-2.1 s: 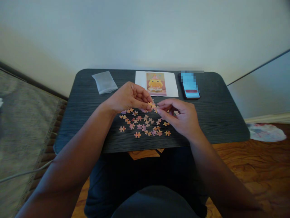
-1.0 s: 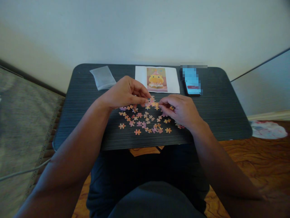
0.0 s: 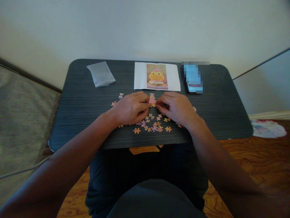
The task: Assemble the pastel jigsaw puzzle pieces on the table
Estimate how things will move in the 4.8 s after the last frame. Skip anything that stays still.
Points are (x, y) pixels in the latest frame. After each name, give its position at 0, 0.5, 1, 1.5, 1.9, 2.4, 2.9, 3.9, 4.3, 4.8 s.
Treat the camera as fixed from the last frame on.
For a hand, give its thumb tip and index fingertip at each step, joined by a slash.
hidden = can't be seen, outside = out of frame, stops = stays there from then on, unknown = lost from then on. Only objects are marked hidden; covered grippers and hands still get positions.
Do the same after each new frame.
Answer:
left hand: (149, 108)/(149, 111) (148, 109)/(148, 110) (149, 108)/(153, 108) (152, 104)/(155, 106) (151, 104)/(154, 107) (150, 102)/(152, 105) (146, 100)/(150, 101) (126, 99)/(126, 99) (124, 98)/(125, 98) (128, 101)/(126, 101)
right hand: (158, 105)/(158, 105) (159, 108)/(154, 107) (159, 107)/(153, 107) (159, 109)/(152, 107) (158, 109)/(153, 107) (159, 105)/(153, 105) (166, 99)/(162, 101) (175, 109)/(169, 105) (176, 107)/(172, 105) (175, 107)/(172, 107)

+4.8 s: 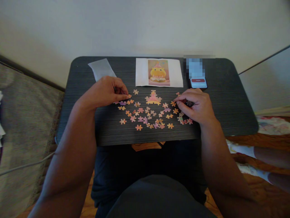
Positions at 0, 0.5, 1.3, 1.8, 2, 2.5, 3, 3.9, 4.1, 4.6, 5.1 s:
yellow puzzle piece: (169, 116) (169, 116) (168, 116) (168, 116) (166, 113) (154, 106) (158, 104) (167, 113) (166, 114) stops
left hand: (130, 98)/(128, 98) (129, 98)/(127, 97) (128, 98)/(127, 97) (129, 96)/(127, 97) (130, 94)/(128, 95) (144, 99)/(143, 101) (145, 97)/(145, 100) (140, 102)/(139, 102) (140, 102)/(138, 104) (140, 98)/(142, 99) (134, 92)/(136, 92)
right hand: (177, 104)/(175, 104) (184, 97)/(180, 99) (171, 118)/(168, 114) (171, 118)/(172, 116) (169, 116)/(169, 113) (158, 108)/(158, 106) (162, 107)/(163, 106) (171, 115)/(167, 112) (171, 117)/(167, 115) (171, 112)/(166, 108) (186, 100)/(181, 97)

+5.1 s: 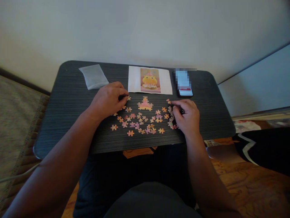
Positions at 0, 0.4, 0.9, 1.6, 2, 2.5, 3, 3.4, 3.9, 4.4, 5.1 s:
yellow-orange puzzle piece: (161, 131) (161, 131) (161, 131) (161, 131) (161, 131) (161, 131) (161, 132) (160, 127) (152, 114) (147, 113) (144, 112)
left hand: (127, 98)/(129, 98) (129, 99)/(130, 99) (125, 96)/(130, 97) (131, 104)/(130, 104) (133, 107)/(130, 109) (133, 107)/(129, 108) (132, 107)/(129, 108) (133, 107)/(129, 108) (135, 106)/(132, 107) (137, 107)/(137, 109) (138, 109)/(139, 110)
right hand: (175, 107)/(171, 103) (176, 111)/(171, 105) (171, 111)/(170, 106) (171, 110)/(170, 106) (169, 115)/(166, 114) (164, 133)/(163, 125) (165, 133)/(164, 130) (163, 130)/(163, 127) (155, 117)/(155, 115) (150, 115)/(149, 114) (148, 114)/(148, 113)

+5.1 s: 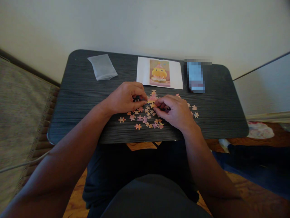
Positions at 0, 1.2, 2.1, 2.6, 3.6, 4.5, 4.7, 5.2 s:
yellow-orange puzzle piece: (153, 105) (152, 107) (143, 103) (144, 103) (145, 105) (139, 104) stops
left hand: (146, 102)/(147, 103) (148, 108)/(147, 111) (138, 103)/(138, 104) (137, 104)/(137, 104) (140, 106)/(137, 107) (132, 93)/(132, 91) (132, 95)/(134, 92) (128, 89)/(131, 87)
right hand: (156, 108)/(156, 107) (157, 110)/(156, 108) (174, 121)/(167, 119) (192, 118)/(184, 118) (188, 119)/(181, 115) (170, 93)/(165, 94) (171, 93)/(166, 94) (172, 91)/(168, 92)

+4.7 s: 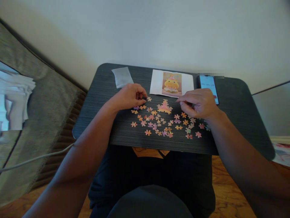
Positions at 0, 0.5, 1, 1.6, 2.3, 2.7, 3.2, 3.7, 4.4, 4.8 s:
yellow-orange puzzle piece: (154, 113) (154, 113) (154, 113) (154, 113) (154, 113) (154, 113) (154, 113) (154, 113) (154, 114) (158, 117)
yellow puzzle piece with dark spot: (135, 112) (135, 112) (135, 112) (135, 112) (135, 112) (136, 112) (136, 112) (151, 100) (153, 101) (155, 98)
left hand: (145, 102)/(147, 99) (142, 97)/(144, 95) (141, 100)/(142, 99) (140, 103)/(139, 101) (132, 113)/(135, 111) (132, 112)/(134, 111) (133, 112)/(135, 110) (151, 105)/(148, 106) (155, 104)/(151, 107) (157, 101)/(154, 101)
right hand: (182, 103)/(177, 104) (183, 101)/(179, 101) (182, 101)/(178, 102) (183, 100)/(178, 101) (183, 99)/(179, 101) (183, 99)/(179, 101) (183, 99)/(179, 100) (167, 112)/(162, 109) (156, 116)/(156, 114) (160, 119)/(163, 118)

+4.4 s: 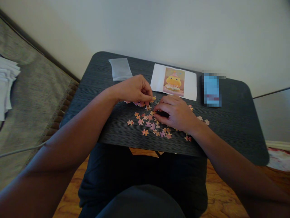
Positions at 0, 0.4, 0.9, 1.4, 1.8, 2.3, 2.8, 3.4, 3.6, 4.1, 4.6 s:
yellow-orange puzzle piece: (153, 113) (158, 117) (174, 106) (177, 106) (175, 108) (175, 108) (179, 107) (184, 105) stops
yellow puzzle piece with dark spot: (153, 99) (155, 95) (155, 97) (158, 102) (158, 102) (158, 103) (159, 97) (158, 96) (160, 97) (160, 100) (161, 102)
left hand: (155, 102)/(150, 105) (157, 99)/(153, 99) (159, 103)/(160, 99) (158, 108)/(158, 102) (161, 109)/(158, 103) (158, 110)/(158, 103) (160, 103)/(158, 97) (159, 100)/(159, 96) (160, 103)/(159, 97) (160, 107)/(159, 100) (159, 110)/(158, 101)
right hand: (154, 115)/(155, 113) (159, 118)/(162, 117) (173, 110)/(170, 103) (173, 114)/(168, 103) (172, 116)/(168, 104) (172, 116)/(167, 104) (171, 117)/(166, 107) (171, 115)/(167, 107) (172, 115)/(168, 106) (172, 115)/(169, 106) (173, 114)/(170, 105)

